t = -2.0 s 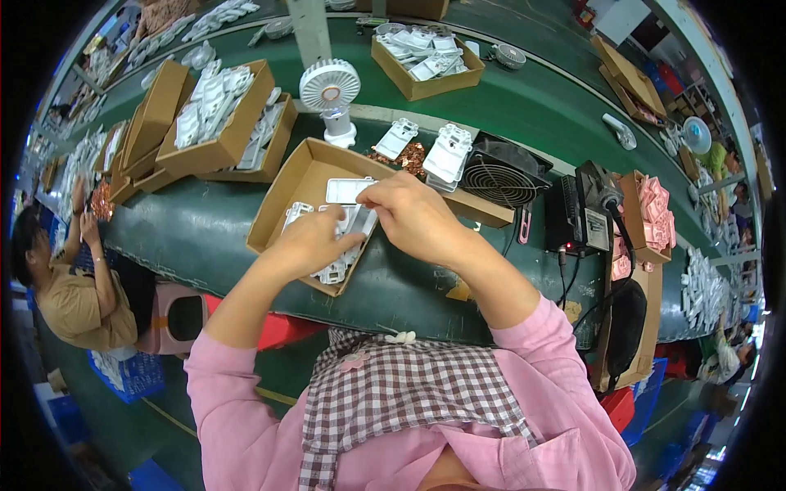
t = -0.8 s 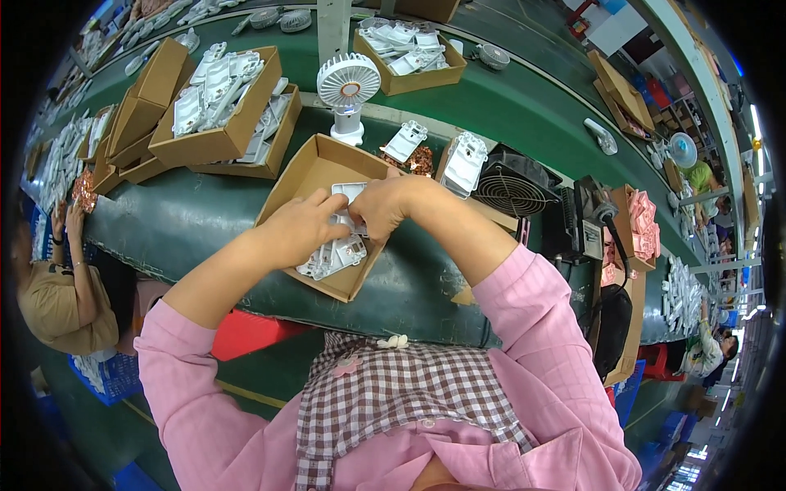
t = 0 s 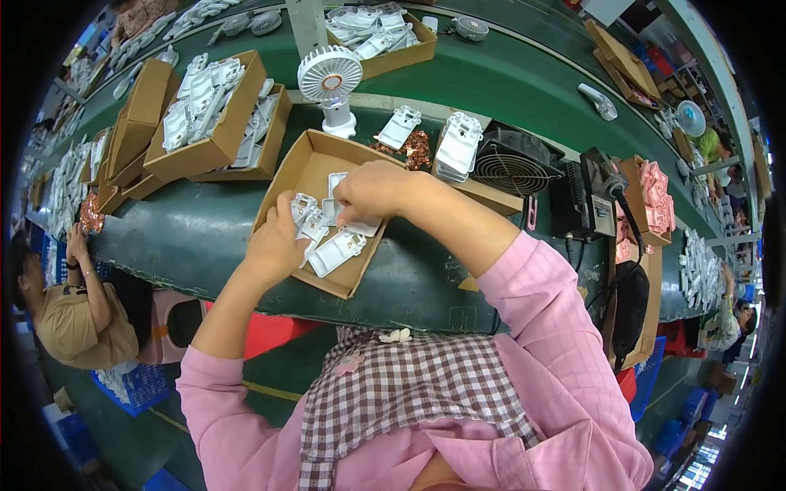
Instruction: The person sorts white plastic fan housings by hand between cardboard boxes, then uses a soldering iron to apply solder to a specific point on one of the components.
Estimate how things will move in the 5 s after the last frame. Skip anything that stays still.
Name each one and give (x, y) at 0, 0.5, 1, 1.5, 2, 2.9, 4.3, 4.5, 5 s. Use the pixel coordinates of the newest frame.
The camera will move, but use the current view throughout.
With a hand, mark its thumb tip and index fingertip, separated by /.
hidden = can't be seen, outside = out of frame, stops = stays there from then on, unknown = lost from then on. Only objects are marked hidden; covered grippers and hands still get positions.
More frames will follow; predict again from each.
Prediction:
shallow empty cardboard box: (325, 209) (320, 221) (327, 228) (327, 228) (334, 231) (331, 238) (340, 237) stops
stack of white fan housings: (332, 231) (349, 234) (354, 244) (362, 249) (362, 253) (355, 264) (314, 237) (291, 217) (302, 221)
white fan housing: hidden hidden hidden (344, 204) (359, 211) (359, 211) (359, 211) (345, 222) (344, 232)
left hand: (302, 238)/(289, 210) (346, 265)/(328, 244) (351, 273)/(336, 248) (349, 272)/(348, 233) (343, 274)/(356, 222) (327, 286)/(349, 235) (305, 263)/(334, 218) (296, 238)/(305, 204) (303, 250)/(317, 209)
right hand: (352, 233)/(358, 211) (341, 175)/(353, 171) (334, 211)/(338, 198) (348, 192)/(354, 192) (395, 211)/(413, 180) (397, 205)/(410, 196) (354, 214)/(360, 166) (359, 227)/(353, 205) (357, 226)/(345, 222)

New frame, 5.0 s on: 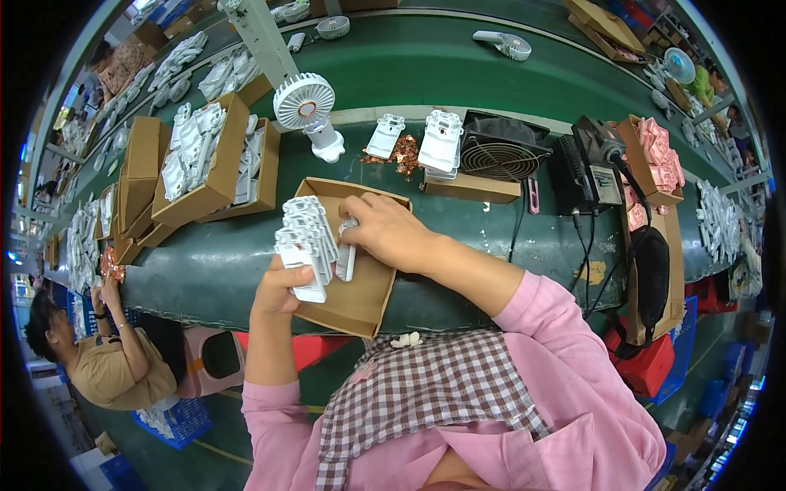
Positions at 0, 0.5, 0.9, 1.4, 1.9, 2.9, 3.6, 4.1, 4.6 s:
shallow empty cardboard box: (344, 258) (344, 258) (344, 258) (344, 258) (344, 258) (344, 258) (421, 283) (454, 289) (454, 289)
stack of white fan housings: (306, 244) (337, 271) (395, 309) (408, 323) (372, 300) (318, 302) (227, 274) (214, 294) (239, 341)
white fan housing: (348, 248) (363, 240) (396, 246) (399, 250) (392, 252) hidden hidden hidden hidden
left hand: (309, 272)/(319, 230) (375, 305)/(327, 248) (418, 317)/(385, 267) (428, 336)/(391, 276) (410, 335)/(373, 273) (320, 339)/(322, 267) (232, 301)/(223, 243) (219, 317)/(202, 269) (246, 359)/(232, 319)
right hand: (359, 241)/(347, 239) (381, 240)/(367, 196) (403, 235)/(395, 207) (408, 242)/(394, 212) (398, 243)/(386, 214) (342, 258)/(336, 228) (492, 278)/(496, 256) (295, 225)/(322, 195) (209, 180)/(237, 154)

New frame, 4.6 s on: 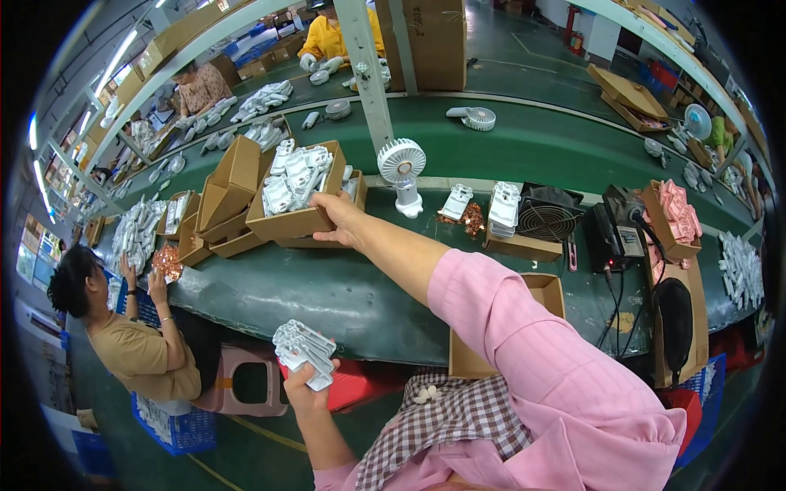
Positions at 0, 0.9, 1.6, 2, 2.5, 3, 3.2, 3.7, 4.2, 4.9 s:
shallow empty cardboard box: (504, 327) (504, 327) (504, 327) (504, 327) (504, 327) (504, 327) (504, 327) (509, 327) (507, 326) (520, 318)
cardboard box full of white housings: (296, 189) (367, 300) (395, 285) (410, 280) (404, 260) (405, 253) stops
stack of white fan housings: (305, 351) (281, 349) (324, 337) (343, 330) (343, 298) (337, 320) (352, 322) (374, 354) (402, 348) (484, 288)
left hand: (310, 366)/(300, 331) (283, 364)/(271, 333) (324, 355)/(320, 317) (346, 351)/(343, 311) (349, 319)/(347, 286) (334, 340)/(335, 293) (350, 351)/(351, 290) (374, 382)/(374, 321) (402, 383)/(402, 317) (496, 320)/(480, 279)
right hand: (310, 207)/(330, 195) (432, 268)/(397, 264) (447, 246)/(433, 250) (468, 247)/(448, 246) (457, 233)/(447, 219) (485, 308)/(473, 286) (517, 318)/(509, 297) (561, 321)/(559, 313) (566, 334)/(574, 298) (594, 298)/(607, 279)

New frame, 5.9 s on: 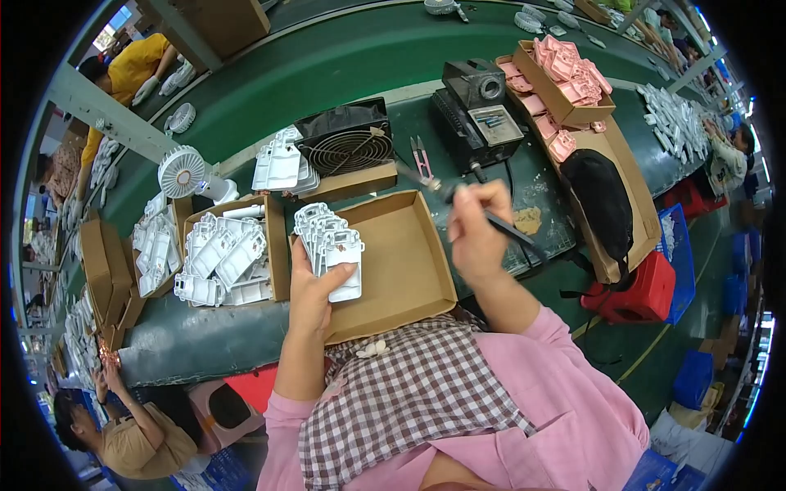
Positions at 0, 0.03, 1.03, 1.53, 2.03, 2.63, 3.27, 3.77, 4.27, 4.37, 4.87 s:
black soldering iron: (473, 209) (464, 215) (420, 257) (418, 256) (419, 256) (414, 256) (425, 258) (416, 261) stops
white fan housing: hidden hidden (341, 252) (341, 252) (343, 253) (343, 252) (362, 271) (349, 299) stops
left hand: (353, 266)/(321, 227) (353, 265)/(321, 226) (348, 250)/(308, 222) (348, 248)/(310, 222) (348, 250)/(311, 223) (349, 250)/(309, 222) (337, 246)/(312, 221) stops
right hand: (462, 191)/(474, 198) (449, 202)/(461, 207) (407, 247)/(422, 247) (403, 247)/(420, 245) (405, 248)/(420, 245) (398, 248)/(413, 246) (420, 251)/(431, 248) (401, 250)/(416, 250) stops

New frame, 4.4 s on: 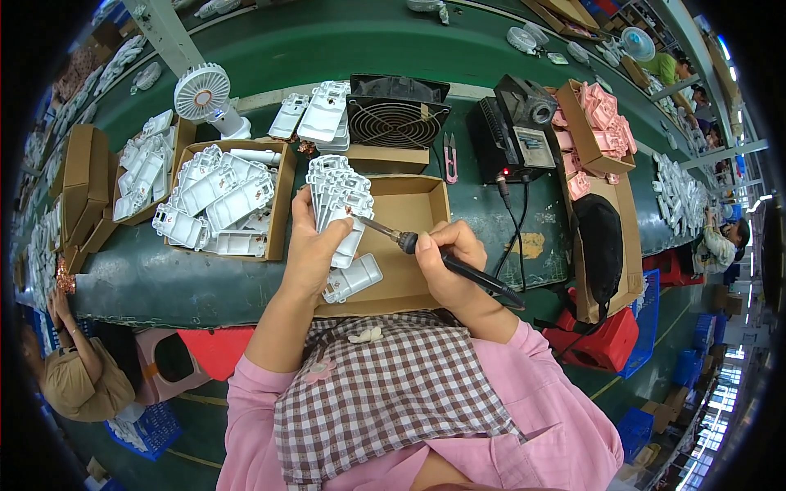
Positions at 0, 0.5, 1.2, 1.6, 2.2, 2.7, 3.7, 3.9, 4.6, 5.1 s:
black soldering iron: (436, 255) (436, 255) (433, 255) (445, 256) (440, 253) (437, 252) (438, 249) (438, 249) (450, 252) (452, 252)
white fan housing: (351, 231) (352, 231) (354, 232) (355, 243) (374, 235) stops
white fan housing: hidden hidden hidden hidden (352, 219) (353, 220) (357, 223) (357, 222) (357, 228) (350, 240)
left hand: (348, 222)/(322, 188) (350, 223)/(322, 189) (351, 223)/(324, 190) (356, 227)/(326, 185) (348, 211)/(322, 188) (350, 214)/(323, 190) (352, 217)/(329, 193) (352, 218)/(330, 194) (352, 216)/(338, 191) (338, 207)/(345, 188)
right hand: (416, 240)/(432, 245) (418, 240)/(433, 245) (414, 239)/(429, 244) (435, 243)/(446, 247) (423, 238)/(437, 242) (417, 236)/(431, 239) (417, 232)/(432, 237) (418, 232)/(432, 236) (441, 241)/(452, 243) (446, 246)/(457, 242)

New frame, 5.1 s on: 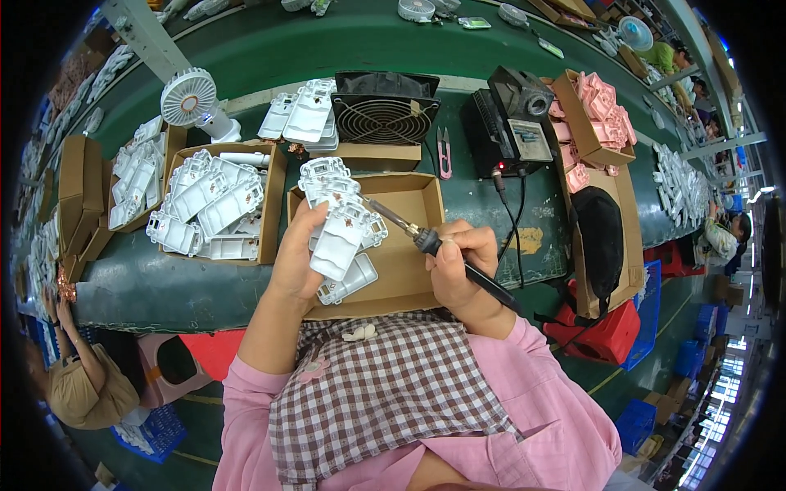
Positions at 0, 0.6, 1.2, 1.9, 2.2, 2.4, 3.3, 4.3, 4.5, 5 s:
black soldering iron: (445, 252) (437, 253) (439, 253) (437, 255) (437, 256) (434, 255) (427, 253) (427, 256) (427, 256) (442, 255)
white fan housing: (340, 242) (389, 282) stops
left hand: (328, 208)/(336, 188) (336, 217)/(332, 196) (344, 215)/(341, 198) (344, 219)/(336, 200) (342, 220)/(335, 200) (340, 219)/(331, 199) stops
right hand: (439, 246)/(450, 241) (420, 240)/(434, 241) (428, 245)/(443, 240) (427, 247)/(441, 243) (427, 246)/(441, 244) (423, 243)/(438, 244) (406, 238)/(421, 242) (405, 240)/(423, 245) (404, 241)/(422, 245) (433, 243)/(446, 243)

